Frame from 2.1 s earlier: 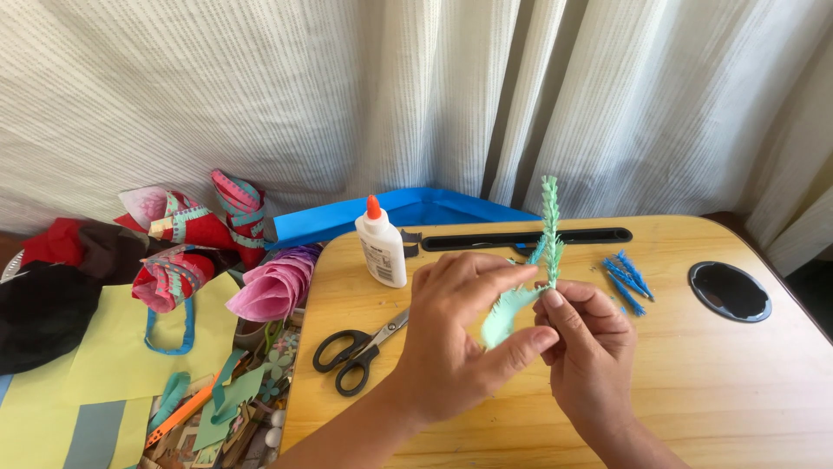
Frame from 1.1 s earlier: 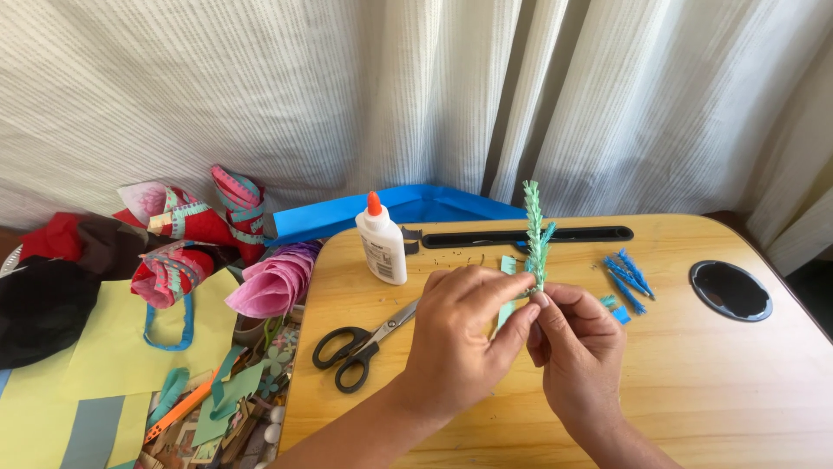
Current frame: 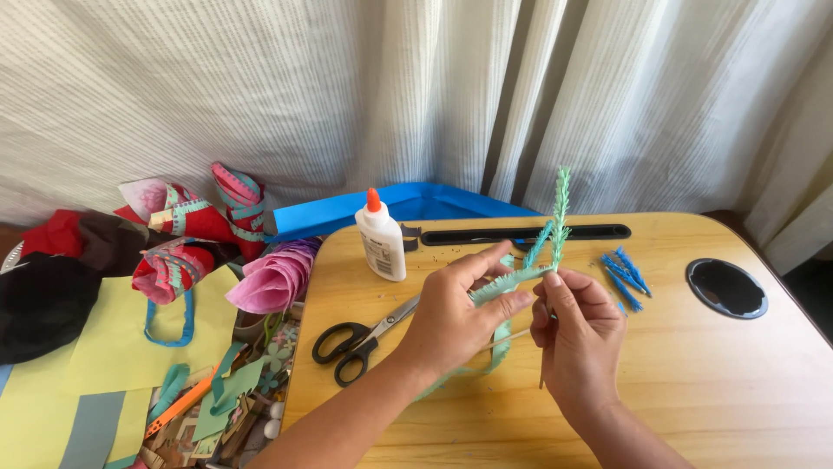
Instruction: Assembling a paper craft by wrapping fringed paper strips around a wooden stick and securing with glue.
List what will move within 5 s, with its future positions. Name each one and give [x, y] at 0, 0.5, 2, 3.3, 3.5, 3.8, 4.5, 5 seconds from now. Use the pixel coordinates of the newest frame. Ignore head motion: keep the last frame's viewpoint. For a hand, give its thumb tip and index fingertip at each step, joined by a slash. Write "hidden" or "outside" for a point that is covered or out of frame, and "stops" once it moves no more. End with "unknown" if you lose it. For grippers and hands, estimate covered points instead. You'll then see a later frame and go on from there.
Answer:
wooden stick wrapped in green fringe: [556, 261] [544, 262] [553, 263] [554, 264] [560, 263] [561, 262] [576, 258] [587, 253]
light green fringed paper strip: [505, 283] [522, 276] [505, 276] [519, 277] [512, 275] [527, 274] [518, 272] [529, 270]
left hand: [532, 300]/[511, 245] [514, 281]/[531, 270] [523, 287]/[526, 252] [513, 285]/[527, 257] [510, 283]/[515, 241] [504, 280]/[525, 267] [510, 283]/[506, 228] [516, 296]/[501, 228]
right hand: [553, 277]/[549, 279] [541, 281]/[537, 286] [549, 279]/[546, 283] [550, 278]/[546, 283] [555, 277]/[552, 281] [556, 275]/[553, 282] [572, 271]/[570, 276] [583, 267]/[580, 273]

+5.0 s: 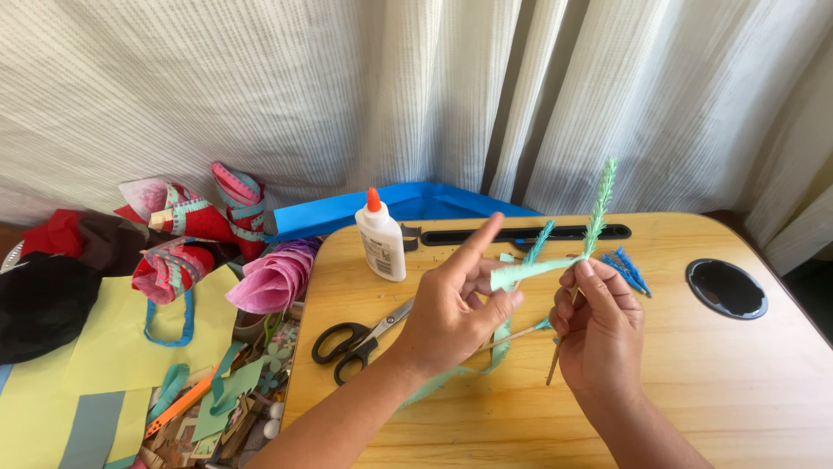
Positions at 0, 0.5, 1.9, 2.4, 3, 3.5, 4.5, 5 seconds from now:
wooden stick wrapped in green fringe: [587, 254] [609, 248] [641, 280] [653, 277] [655, 279] [625, 247] stops
light green fringed paper strip: [528, 271] [553, 317] [538, 331] [547, 317] [551, 311] [611, 256] [618, 263] [623, 265]
left hand: [516, 297]/[501, 229] [563, 365]/[560, 366] [554, 363]/[554, 379] [557, 365]/[553, 368] [560, 368]/[548, 366] [565, 360]/[537, 359] [570, 366]/[558, 368] [573, 360]/[562, 366]
right hand: [582, 268]/[579, 274] [596, 275]/[584, 280] [605, 309]/[600, 303] [600, 316]/[603, 304] [598, 317]/[604, 307] [550, 311]/[552, 289] [618, 281]/[619, 268] [632, 279]/[627, 249]

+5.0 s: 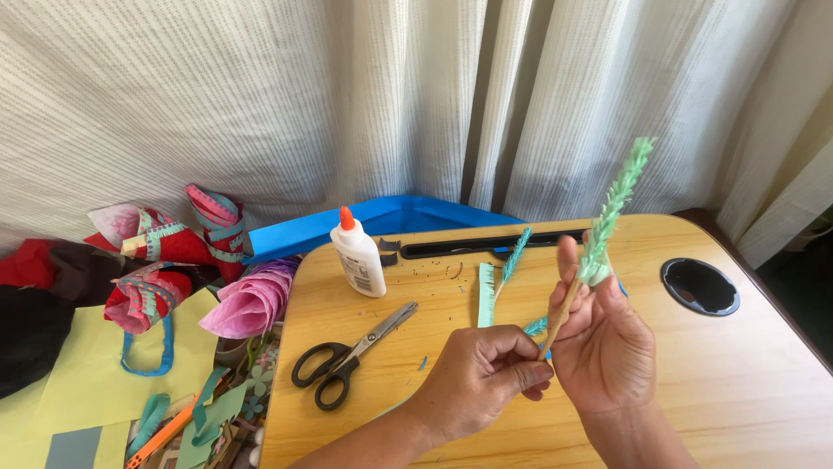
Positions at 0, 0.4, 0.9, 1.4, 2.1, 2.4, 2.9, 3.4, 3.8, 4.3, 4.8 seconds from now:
wooden stick wrapped in green fringe: [596, 254] [596, 255] [591, 257] [590, 260] [582, 260] [580, 260] [570, 262] [566, 264] [571, 262] [564, 264] [558, 264]
light green fringed paper strip: [595, 271] [622, 288] [635, 287] [617, 281] [620, 286] [615, 284] [610, 286] [609, 289] [604, 282] [603, 285] [599, 287]
left hand: [551, 369]/[541, 376] [549, 367]/[540, 374] [542, 361]/[548, 370] [543, 366]/[547, 363] [552, 371]/[547, 371] [548, 367]/[549, 367] [540, 361]/[537, 363] [542, 358]/[533, 360] [547, 365]/[549, 365] [545, 361]/[539, 364] [547, 360]/[530, 366]
right hand: [604, 284]/[598, 255] [588, 294]/[570, 243] [586, 287]/[599, 270] [582, 289]/[598, 269] [576, 290]/[591, 247] [574, 289]/[592, 248] [565, 289]/[586, 246] [564, 291]/[600, 244] [570, 285]/[591, 245] [565, 288]/[599, 244] [559, 292]/[604, 245]

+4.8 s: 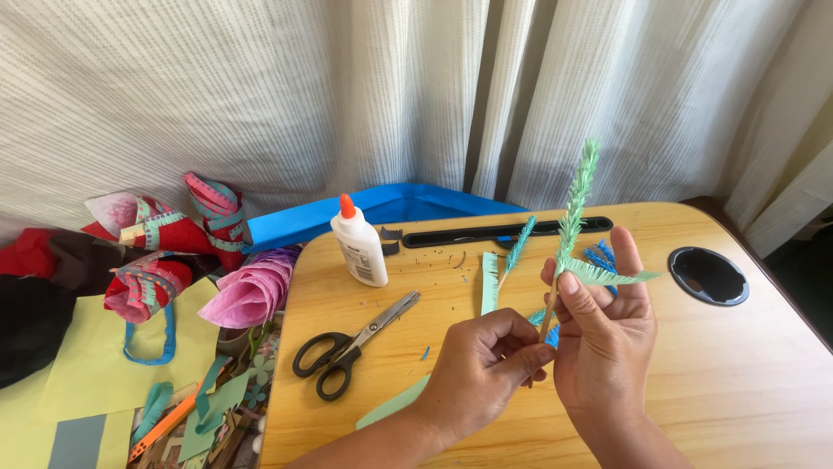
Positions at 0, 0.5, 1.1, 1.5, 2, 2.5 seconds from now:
wooden stick wrapped in green fringe: [565, 253] [562, 254] [559, 255] [545, 252] [553, 253] [657, 216]
light green fringed paper strip: [607, 276] [599, 271] [596, 275] [590, 275] [577, 263] [683, 249]
left hand: [552, 350]/[535, 357] [551, 350]/[546, 355] [552, 349]/[532, 355] [551, 343]/[522, 351] [548, 344]/[542, 345] [525, 312]/[522, 309]
right hand: [566, 282]/[613, 234] [567, 278]/[616, 232] [560, 281]/[610, 232] [553, 285]/[584, 232] [559, 282]/[547, 282] [632, 247]/[636, 243]

